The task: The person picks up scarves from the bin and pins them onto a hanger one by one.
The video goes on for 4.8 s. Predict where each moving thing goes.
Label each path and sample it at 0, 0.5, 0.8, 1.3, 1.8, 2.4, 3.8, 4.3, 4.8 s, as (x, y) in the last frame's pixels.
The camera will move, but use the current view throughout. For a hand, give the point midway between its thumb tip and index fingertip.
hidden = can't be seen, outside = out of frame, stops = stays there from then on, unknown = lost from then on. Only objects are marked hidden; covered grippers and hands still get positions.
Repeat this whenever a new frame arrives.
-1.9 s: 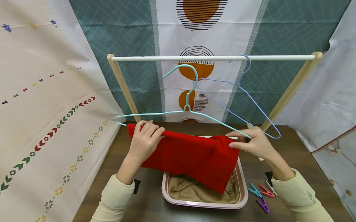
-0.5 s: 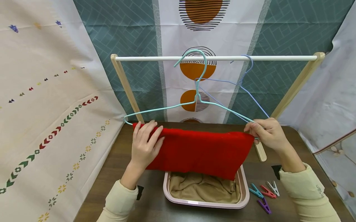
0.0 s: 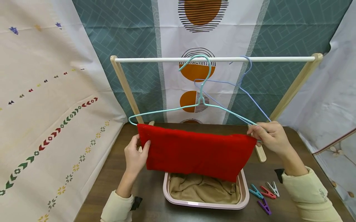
red scarf: (197, 153) (203, 154) (206, 154) (207, 160) (210, 155) (212, 158) (208, 160) stops
mint green hanger: (201, 105) (208, 106) (216, 106) (216, 114) (223, 106) (227, 108) (218, 112) (221, 111) (224, 112)
left hand: (144, 138) (158, 146) (155, 144) (156, 122) (164, 118) (168, 121) (165, 126) (168, 125) (170, 126)
right hand: (250, 131) (260, 130) (266, 131) (265, 138) (271, 131) (283, 142) (254, 190) (250, 192) (251, 188)

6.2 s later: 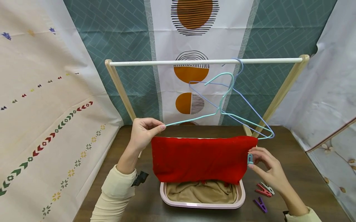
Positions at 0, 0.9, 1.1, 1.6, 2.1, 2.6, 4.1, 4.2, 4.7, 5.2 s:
mint green hanger: (219, 113) (215, 112) (214, 112) (213, 112) (213, 112) (214, 113) (215, 114) (216, 115) (219, 122) (216, 123)
teal clothespin: (250, 160) (252, 153) (252, 150) (228, 145) (209, 139) (187, 137) (166, 138) stops
right hand: (248, 161) (248, 152) (248, 149) (227, 142) (208, 138) (187, 137) (165, 135) (165, 135) (166, 138) (173, 140)

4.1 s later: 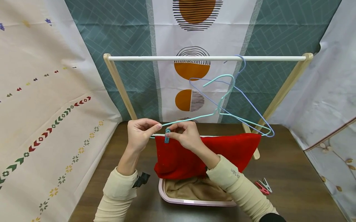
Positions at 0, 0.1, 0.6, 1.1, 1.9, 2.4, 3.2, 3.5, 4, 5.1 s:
mint green hanger: (217, 113) (218, 114) (220, 120) (218, 121) (205, 112) (202, 110) (198, 109) stops
teal clothespin: (167, 136) (168, 137) (169, 139) (167, 139) (160, 137) (157, 136) stops
left hand: (159, 125) (159, 126) (164, 131) (161, 131) (152, 129) (149, 127) stops
right hand: (165, 132) (165, 133) (166, 136) (173, 138) (222, 162) (240, 165) (253, 171) (253, 177) (252, 185) (257, 176)

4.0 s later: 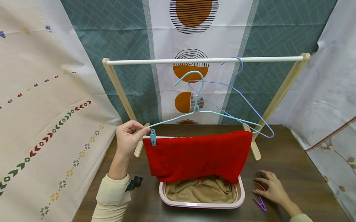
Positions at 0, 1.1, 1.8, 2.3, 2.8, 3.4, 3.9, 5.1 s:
mint green hanger: (196, 112) (197, 113) (197, 114) (198, 115) (198, 117) (200, 118) (201, 121) (201, 122)
red clothespin: (261, 187) hidden (259, 173) (256, 165) (257, 156) (255, 147) (249, 145) (246, 143)
right hand: (253, 187) (258, 177) (256, 171) (257, 166) (257, 156) (261, 148) (253, 144) (252, 137)

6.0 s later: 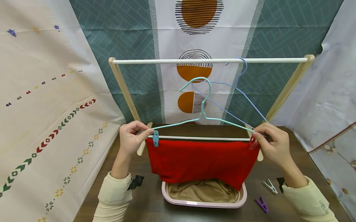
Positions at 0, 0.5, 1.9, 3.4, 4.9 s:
red scarf: (201, 161) (202, 159) (192, 133) (172, 125) (169, 126)
mint green hanger: (202, 118) (203, 112) (185, 77) (160, 87) (159, 89)
teal clothespin: (156, 139) (157, 131) (151, 101) (143, 100) (144, 99)
red clothespin: (253, 143) (255, 142) (238, 112) hidden (193, 122)
left hand: (149, 131) (140, 117) (128, 95) stops
right hand: (252, 133) (255, 131) (236, 97) (193, 104) (203, 123)

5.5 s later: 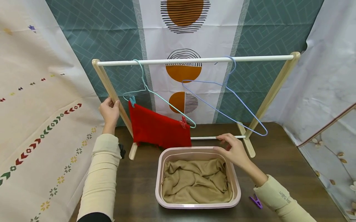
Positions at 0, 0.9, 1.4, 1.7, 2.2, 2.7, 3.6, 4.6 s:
left hand: (115, 98) (124, 120) (150, 138) (167, 148) (182, 161) (185, 167) (180, 166) (182, 153)
right hand: (214, 144) (227, 165) stops

